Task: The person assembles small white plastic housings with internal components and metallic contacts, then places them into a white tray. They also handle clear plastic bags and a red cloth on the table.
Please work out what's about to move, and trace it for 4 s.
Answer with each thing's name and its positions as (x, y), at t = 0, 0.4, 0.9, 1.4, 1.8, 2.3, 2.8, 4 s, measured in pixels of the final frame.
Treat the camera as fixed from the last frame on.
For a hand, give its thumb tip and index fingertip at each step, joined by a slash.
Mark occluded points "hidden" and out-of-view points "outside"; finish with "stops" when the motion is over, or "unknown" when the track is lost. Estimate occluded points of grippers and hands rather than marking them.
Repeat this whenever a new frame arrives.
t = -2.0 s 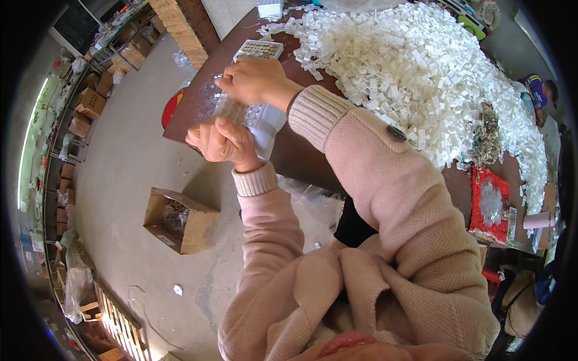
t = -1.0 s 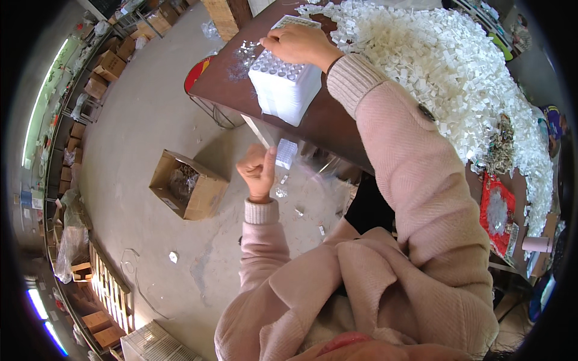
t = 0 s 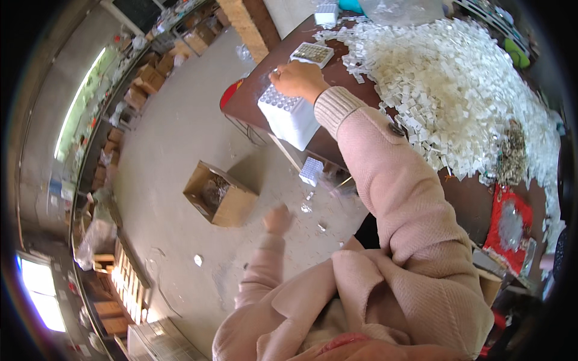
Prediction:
left hand: (294, 206)/(285, 198) (276, 115)/(259, 96) (263, 110)/(262, 95) (260, 107)/(266, 92) (258, 108)/(270, 91) (257, 105)/(270, 87) (257, 107)/(261, 105) (258, 145)/(253, 149)
right hand: (274, 73)/(285, 74) (269, 74)/(281, 70) (270, 80)/(278, 66) (268, 80)/(276, 65) (267, 80)/(276, 63) (267, 81)/(276, 62) (267, 83)/(278, 64) (286, 145)/(279, 132)

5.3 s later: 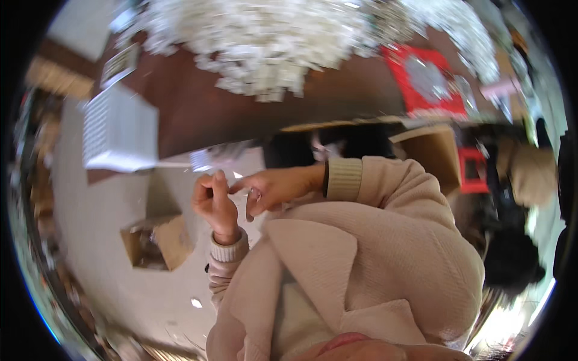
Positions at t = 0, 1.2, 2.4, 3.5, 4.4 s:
stack of white plastic trays: (120, 129) (120, 129) (122, 123) (118, 116) (119, 117)
left hand: (223, 170)/(226, 185) (141, 196)/(135, 191) (126, 167)/(125, 165) (99, 159)/(107, 130) (109, 162)/(107, 159)
right hand: (255, 212)/(234, 197) (417, 109)/(418, 91) (147, 84)/(152, 94) (129, 58)/(129, 80) (135, 65)/(138, 32)

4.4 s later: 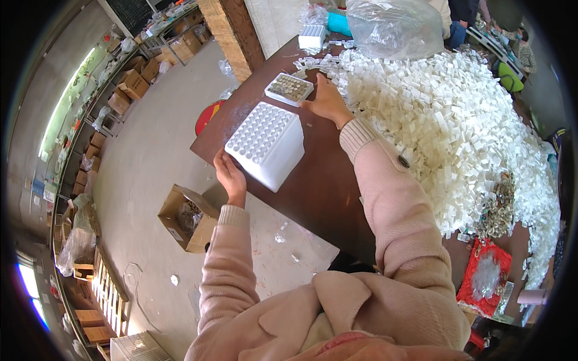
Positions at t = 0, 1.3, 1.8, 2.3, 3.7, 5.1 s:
white tray of button batteries: (289, 88) (286, 90) (305, 105) (319, 121) (324, 169) (344, 232)
left hand: (224, 155)/(223, 149) (231, 163)/(225, 155) (230, 154)/(227, 149) (231, 149)/(228, 146) (230, 141)/(227, 138) (313, 234)/(312, 213)
right hand: (301, 102)/(320, 74) (290, 108)/(299, 71) (303, 124)/(321, 86) (315, 143)/(332, 102) (323, 192)/(344, 148) (345, 255)/(364, 210)

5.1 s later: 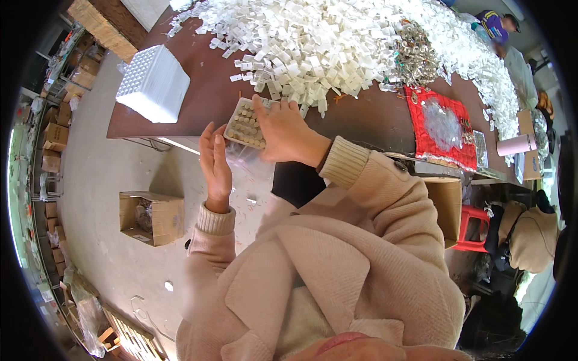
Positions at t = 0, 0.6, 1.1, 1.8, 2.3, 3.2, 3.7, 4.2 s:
white tray of button batteries: (250, 125) (319, 128) (364, 118) (378, 113) stops
left hand: (217, 136)/(212, 123) (291, 138)/(287, 122) (347, 133)/(337, 114) (293, 120)/(276, 96) (286, 114)/(281, 86) (243, 174)/(240, 173) (261, 160)/(245, 149) (258, 150)/(257, 153)
right hand: (265, 150)/(260, 96) (337, 153)/(324, 99) (381, 141)/(365, 90) (367, 142)/(366, 113) (356, 173)/(357, 160) (335, 198)/(331, 187) (340, 202)/(334, 190) (337, 207)/(331, 191)

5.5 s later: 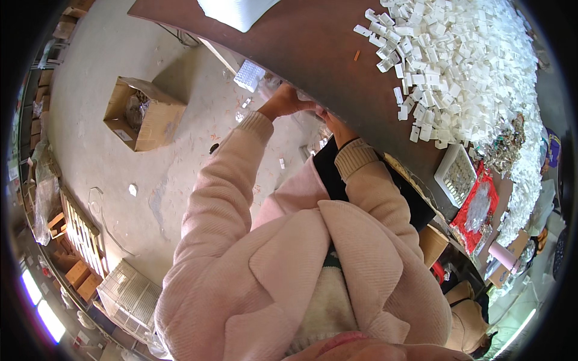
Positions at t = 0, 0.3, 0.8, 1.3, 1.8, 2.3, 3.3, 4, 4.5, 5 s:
clear plastic bag: (294, 97) (300, 107) (251, 86) (255, 106) (246, 111) (258, 109) (339, 160) (357, 171) (354, 167) (340, 163)
left hand: (311, 96)/(311, 84) (294, 87)/(298, 81) (193, 115)/(194, 109) (207, 124)/(201, 112) (202, 137)/(199, 127) (210, 145)/(209, 134) (344, 172)/(359, 148) (350, 183)/(361, 169) (350, 174)/(355, 167) (272, 142)/(278, 131)
right hand: (329, 88)/(333, 88) (328, 85)/(334, 85) (333, 79)/(342, 78) (339, 71)/(351, 69) (338, 72)/(351, 68) (310, 100)/(325, 87) (368, 155)/(361, 150) (377, 170)/(371, 178) (377, 177)/(392, 164) (384, 191)/(386, 181)

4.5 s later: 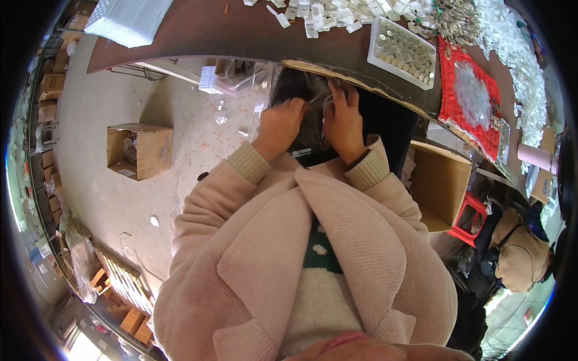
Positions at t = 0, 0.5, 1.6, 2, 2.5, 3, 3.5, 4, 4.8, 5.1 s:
clear plastic bag: (294, 101) (279, 104) (296, 107) (286, 114) (281, 121) (275, 113) (279, 113) (263, 121) (215, 59) (206, 5)
left hand: (300, 112)/(301, 103) (223, 117)/(223, 105) (244, 139)/(257, 129) (216, 127)/(223, 126) (194, 130)/(206, 134) (250, 143)/(256, 127) (275, 148)/(277, 144) (276, 172)/(271, 164) (235, 88)/(188, 61) (249, 23)/(222, 9)
right hand: (328, 103)/(334, 82) (339, 113)/(336, 102) (348, 92)/(339, 110) (343, 102)/(343, 117) (347, 101)/(341, 108) (345, 102)/(337, 108) (304, 157)/(293, 141) (276, 117)/(268, 93) (249, 36)/outside outside

